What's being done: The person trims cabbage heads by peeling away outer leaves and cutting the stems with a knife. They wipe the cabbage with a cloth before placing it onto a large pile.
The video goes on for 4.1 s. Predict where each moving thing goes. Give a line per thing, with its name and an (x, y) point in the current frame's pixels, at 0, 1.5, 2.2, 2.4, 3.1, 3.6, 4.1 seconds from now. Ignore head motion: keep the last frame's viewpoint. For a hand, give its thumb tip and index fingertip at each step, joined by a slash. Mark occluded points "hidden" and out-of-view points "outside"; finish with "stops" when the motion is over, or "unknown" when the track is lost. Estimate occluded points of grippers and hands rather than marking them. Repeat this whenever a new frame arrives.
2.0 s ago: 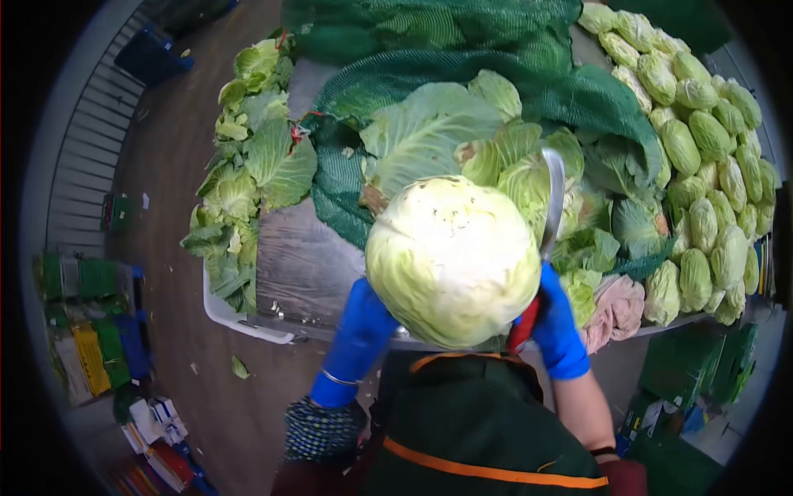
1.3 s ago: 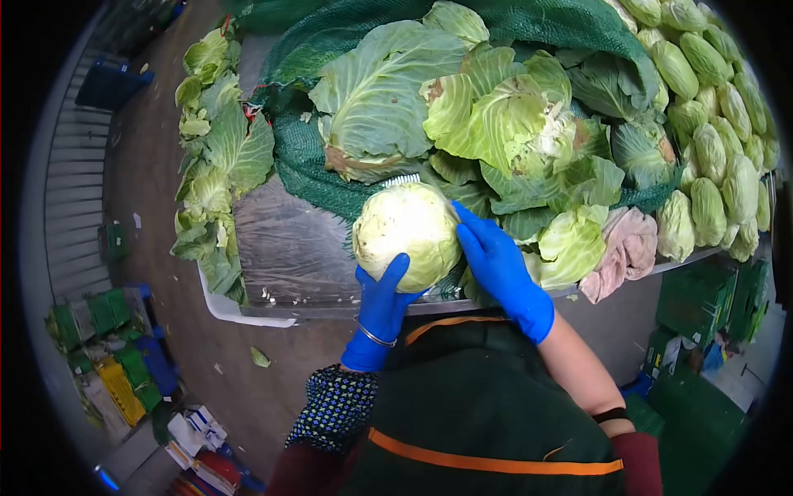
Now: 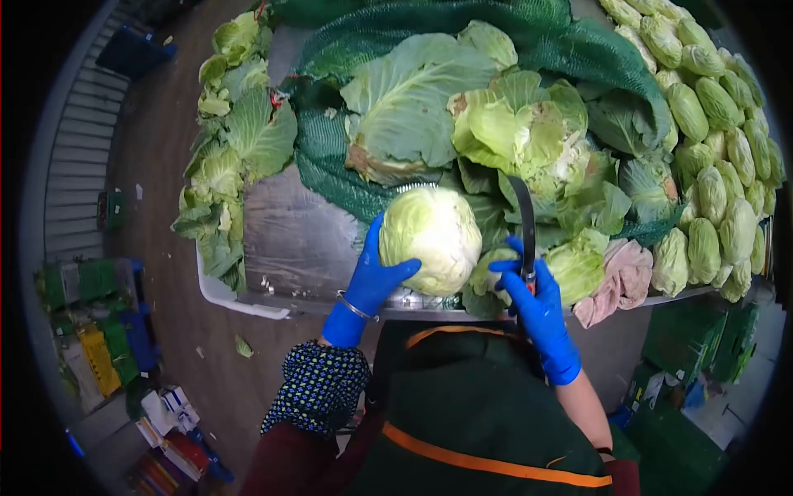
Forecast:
pale green cabbage head: (430, 241) (420, 239) (434, 249) (432, 265) (434, 280) (429, 271) (435, 256)
curved knife with red handle: (528, 248) (470, 190) (453, 181) (456, 202) (496, 243) (555, 247) (473, 264)
left hand: (419, 266)/(385, 213) (439, 278)/(370, 228) (409, 249)/(396, 217) (420, 272)/(406, 220) (370, 217)/(371, 194) (420, 287)/(394, 239) (439, 268)/(405, 244)
right hand: (504, 278)/(508, 245) (459, 199)/(471, 168) (453, 216)/(462, 200) (457, 247)/(460, 228) (472, 299)/(473, 254) (532, 272)/(543, 243) (488, 304)/(484, 271)

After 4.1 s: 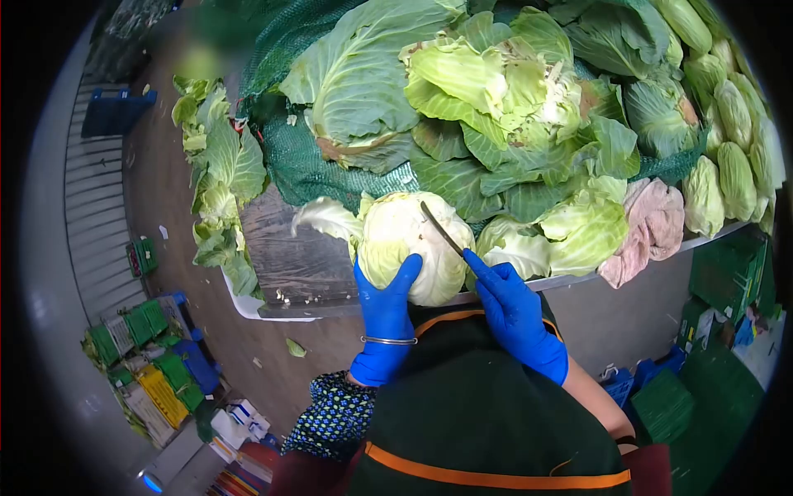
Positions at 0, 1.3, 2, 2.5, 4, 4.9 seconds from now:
pale green cabbage head: (415, 247) (373, 231) (359, 231) (352, 228) (508, 249) (629, 209)
curved knife with red handle: (458, 248) (485, 168) (510, 82) (515, 141) hidden (716, 211)
pink cloth: (647, 227) (647, 227) (647, 227) (647, 227) (646, 225) (681, 155)
left hand: (417, 261)/(383, 239) (339, 296)/(321, 222) (291, 270)/(313, 205) (262, 236)/(262, 164) (477, 311)/(447, 211) (632, 274)/(577, 139)
right hand: (484, 289)/(470, 254) (428, 241)/(416, 105) (489, 111)/(493, 113) (493, 206)/(446, 155) (639, 237)/(666, 224) (694, 197)/(696, 181)

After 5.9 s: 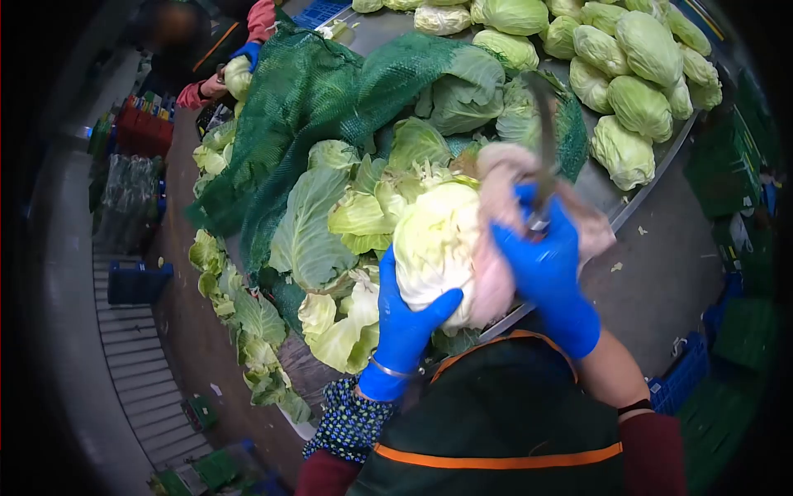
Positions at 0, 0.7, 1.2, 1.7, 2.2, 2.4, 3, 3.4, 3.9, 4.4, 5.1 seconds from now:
pale green cabbage head: (446, 254) (430, 259) (459, 269) (457, 259) (398, 329) (405, 334) (412, 323) (420, 323) (428, 320) stops
curved knife with red handle: (544, 167) (711, 170) (540, 248) (528, 259) (488, 322) (492, 308) (484, 283) (522, 228) (614, 236) (625, 310) (604, 355)
pink cloth: (520, 223) (611, 224) (592, 195) stops
left hand: (455, 291)/(406, 242) (408, 296)/(394, 244) (438, 279)/(391, 212) (392, 341)/(338, 272) (369, 361)/(362, 304) (378, 370)/(366, 311) (366, 334)/(386, 302) (370, 341)/(396, 308) (371, 337)/(398, 302) (362, 326)/(394, 297) (361, 331)/(396, 302)
right hand: (494, 228)/(512, 192) (674, 196)/(664, 173) (523, 254)/(503, 223) (521, 252)/(492, 244) (504, 318)/(458, 293) (501, 298)/(447, 282) (502, 267)/(474, 234) (523, 220)/(475, 225) (623, 228)/(597, 223) (624, 310)/(614, 321) (600, 354)/(615, 326)

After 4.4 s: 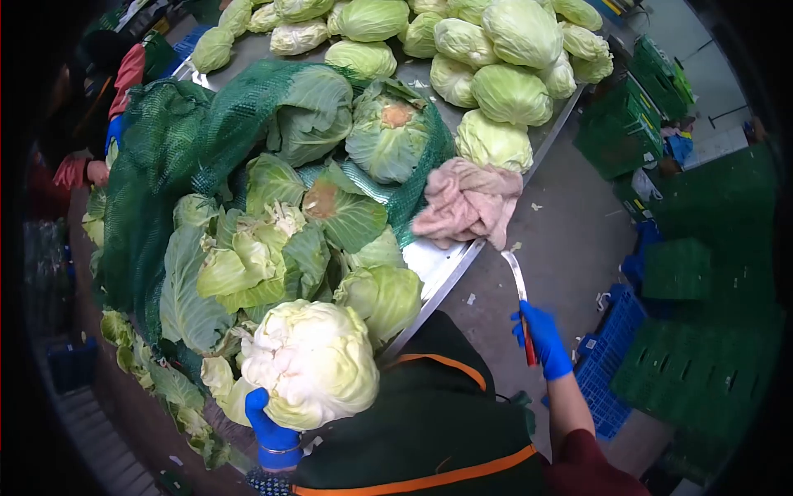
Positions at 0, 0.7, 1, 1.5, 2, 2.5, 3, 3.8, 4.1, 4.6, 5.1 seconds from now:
pale green cabbage head: (310, 363) (306, 367) (348, 351) (306, 339) (260, 390) (269, 387) (237, 399) (265, 396) (286, 415) (238, 372) (210, 400)
curved knife with red handle: (523, 304) (509, 355) (460, 208) (423, 292) (324, 305) (291, 311) (275, 328) (328, 386) (296, 329) (298, 321) (206, 334)
left hand: (247, 391)/(271, 355) (247, 397)/(271, 361) (288, 390)/(310, 347) (290, 390)/(242, 321) (256, 414)/(230, 374) (272, 429)/(238, 370) (245, 455)/(188, 381) (231, 424)/(247, 379) (254, 410)/(256, 369) (274, 418)/(195, 407) (253, 427)/(193, 402)
right hand: (521, 304)/(513, 316) (505, 354)/(513, 325) (479, 218)/(489, 198) (385, 318)/(369, 275) (350, 343)/(326, 312) (293, 348)/(287, 327) (280, 396)/(264, 337) (317, 413)/(277, 374) (283, 324)/(269, 328) (292, 342)/(287, 324) (223, 374)/(219, 353)

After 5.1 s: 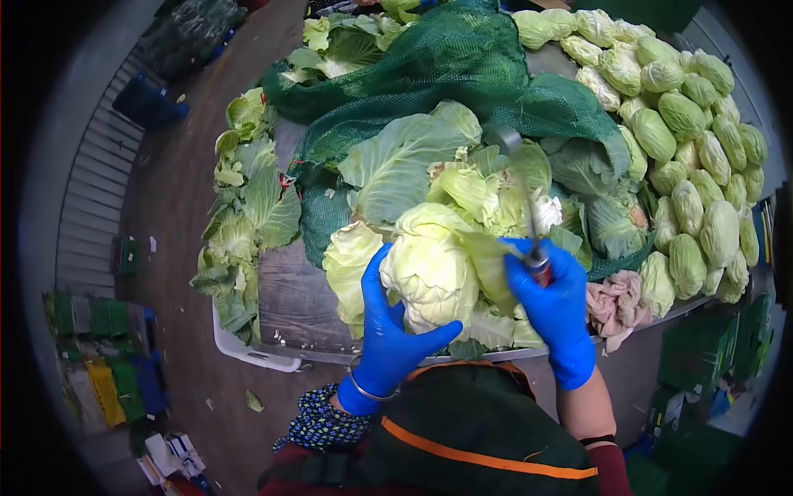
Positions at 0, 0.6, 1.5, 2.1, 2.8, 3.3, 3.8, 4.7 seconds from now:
pale green cabbage head: (432, 269) (430, 265) (434, 283) (453, 311) (428, 282) (385, 212) (383, 188) (370, 302)
curved knife with red handle: (532, 229) (534, 239) (512, 232) (472, 299) (555, 223) (529, 232) (519, 227) (494, 228)
left hand: (457, 327)/(392, 251) (424, 320)/(376, 246) (437, 327)/(416, 279) (430, 364)/(427, 322) (416, 334)/(346, 235) (311, 247)/(332, 195) (328, 213)/(334, 176) (336, 280)/(365, 230)
right hand: (504, 267)/(510, 250) (491, 275)/(489, 235) (488, 289)/(491, 242) (495, 330)/(479, 260) (537, 270)/(546, 210) (493, 251)/(505, 238) (487, 255)/(480, 221) (494, 300)/(471, 255)

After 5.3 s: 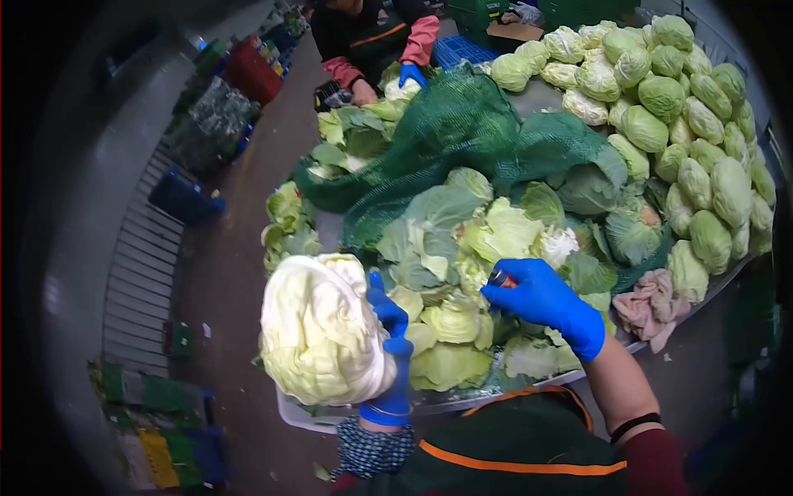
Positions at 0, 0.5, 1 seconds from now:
pale green cabbage head: (325, 329) (446, 296) (670, 233)
curved knife with red handle: (496, 275) (656, 322) hidden
pink cloth: (650, 308) (650, 308) (670, 292)
left hand: (333, 322)/(364, 277) (418, 292)/(455, 273) (667, 218)/(652, 214)
right hand: (488, 290)/(498, 289) (635, 338)/(646, 324) (678, 297)/(670, 291)

